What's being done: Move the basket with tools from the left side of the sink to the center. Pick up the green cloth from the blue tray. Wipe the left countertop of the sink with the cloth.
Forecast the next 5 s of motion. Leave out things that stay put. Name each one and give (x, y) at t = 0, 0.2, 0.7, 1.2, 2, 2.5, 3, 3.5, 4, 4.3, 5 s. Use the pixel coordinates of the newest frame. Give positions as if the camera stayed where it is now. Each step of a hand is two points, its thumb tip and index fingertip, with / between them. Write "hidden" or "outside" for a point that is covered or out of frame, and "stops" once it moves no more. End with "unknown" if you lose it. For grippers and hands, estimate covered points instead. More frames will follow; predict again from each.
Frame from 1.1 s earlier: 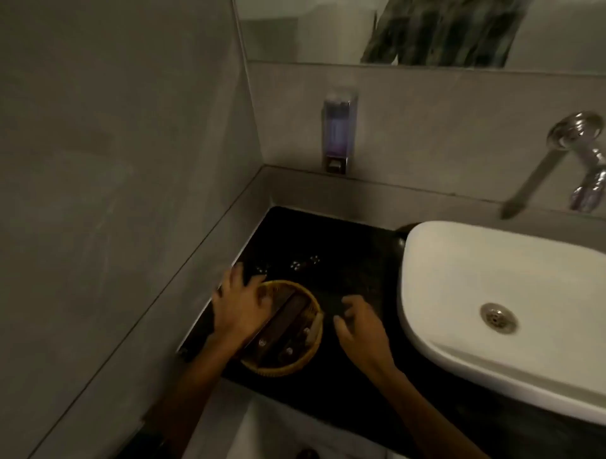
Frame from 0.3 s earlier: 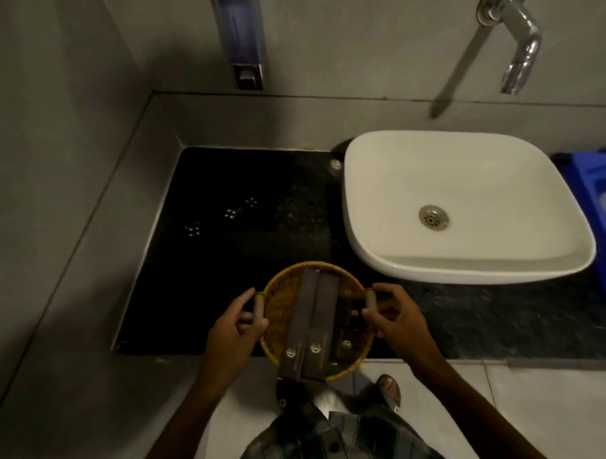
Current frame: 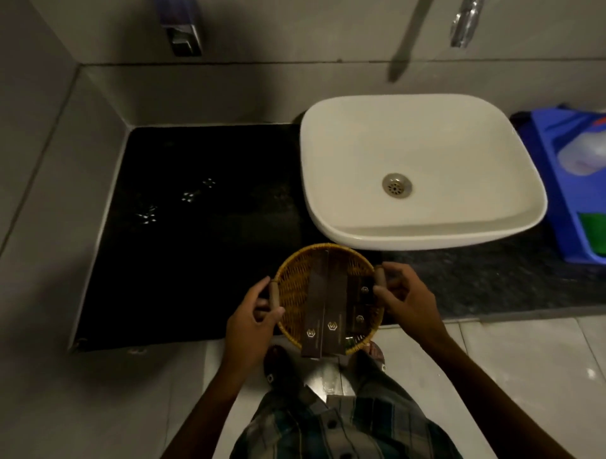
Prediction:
round wicker basket with tools: (327, 300) (398, 361) stops
folded green cloth: (595, 233) (595, 233) (595, 233) outside outside (276, 338) (205, 296) (240, 214) (231, 220) (231, 201) (279, 230)
left hand: (280, 312)/(266, 280) (269, 304)/(258, 276) (454, 320)/(460, 308) outside outside/(601, 305) (281, 328)/(247, 303) (229, 291)/(191, 277) (260, 223)/(245, 209) (240, 230)/(227, 216) (242, 206)/(228, 195) (291, 262)/(287, 245)
right hand: (374, 291)/(380, 267) (387, 307)/(393, 283) (516, 308)/(527, 302) outside outside (336, 264)/(348, 245) (331, 254)/(364, 236) (285, 245)/(308, 232) (303, 239)/(321, 227) (301, 252)/(319, 238) (337, 238)/(343, 221)

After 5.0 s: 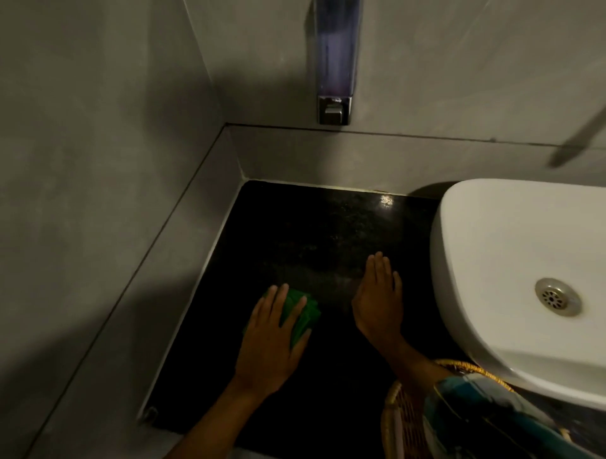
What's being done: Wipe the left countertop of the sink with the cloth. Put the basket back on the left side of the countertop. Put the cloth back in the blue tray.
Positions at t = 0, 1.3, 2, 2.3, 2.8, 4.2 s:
round wicker basket with tools: (440, 416) (440, 416) (375, 400) (365, 444) outside outside
folded green cloth: (289, 317) (315, 238) (232, 349) (232, 349) (232, 349) (406, 397)
left hand: (303, 329)/(297, 299) (335, 243)/(318, 215) (323, 456)/(321, 414) outside outside (354, 361)/(308, 302)
right hand: (366, 287)/(373, 260) (361, 276)/(378, 256) outside/(450, 435) outside outside (413, 309)/(400, 286)

